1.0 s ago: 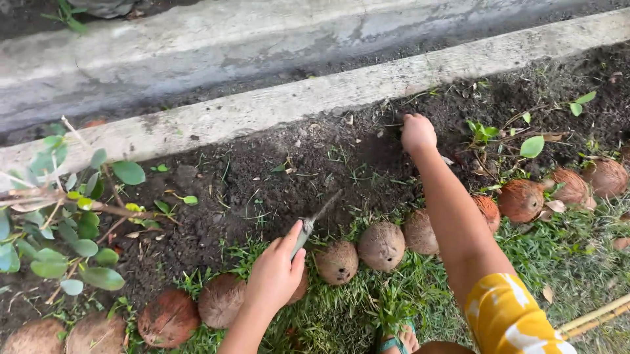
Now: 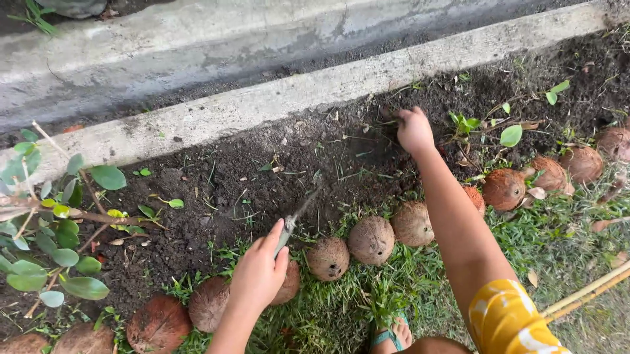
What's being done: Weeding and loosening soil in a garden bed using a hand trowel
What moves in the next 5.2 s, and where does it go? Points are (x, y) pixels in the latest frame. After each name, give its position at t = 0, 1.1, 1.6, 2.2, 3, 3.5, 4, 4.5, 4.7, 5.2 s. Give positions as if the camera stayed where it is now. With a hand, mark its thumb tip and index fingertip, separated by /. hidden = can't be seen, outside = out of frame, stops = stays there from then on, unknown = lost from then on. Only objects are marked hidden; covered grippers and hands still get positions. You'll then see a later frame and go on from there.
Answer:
hand trowel with grey-green handle: (294, 217) (298, 224) (291, 219) (231, 168) (199, 200) (151, 280) (148, 288) (149, 296) (187, 303) (206, 320)
short dark stick: (391, 114) (430, 174) (444, 176) (287, 148) hidden hidden hidden hidden hidden hidden
left hand: (286, 251)/(280, 220) (289, 252)/(284, 223) (282, 248)/(277, 217) (235, 191)/(224, 172) (185, 228)/(184, 205) (129, 316)/(136, 284) (125, 328)/(133, 295) (126, 336)/(141, 302) (157, 334)/(172, 307) (167, 352)/(188, 309)
right hand: (405, 123)/(397, 114) (446, 187)/(434, 177) (450, 182)/(449, 178) (294, 159)/(289, 151) (276, 222)/(264, 227) (247, 247)/(234, 246) (225, 249)/(224, 247) (237, 252)/(236, 243) (238, 254)/(235, 246) (265, 220)/(266, 221)

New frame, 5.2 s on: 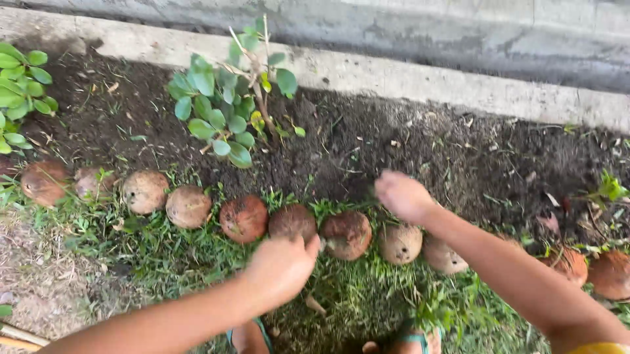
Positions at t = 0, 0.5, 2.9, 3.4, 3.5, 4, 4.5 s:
hand trowel with grey-green handle: (324, 244) (316, 212) hidden hidden hidden (414, 216) (401, 213)
small dark clump of soil and weeds: hidden hidden (575, 221) (629, 230) outside outside outside
left hand: (289, 251)/(312, 229) (291, 229)/(304, 205) unknown
right hand: (380, 192)/(380, 193) (360, 180)/(356, 167) (568, 232)/(571, 229) (611, 237)/(612, 240) (614, 255)/(623, 260) outside outside

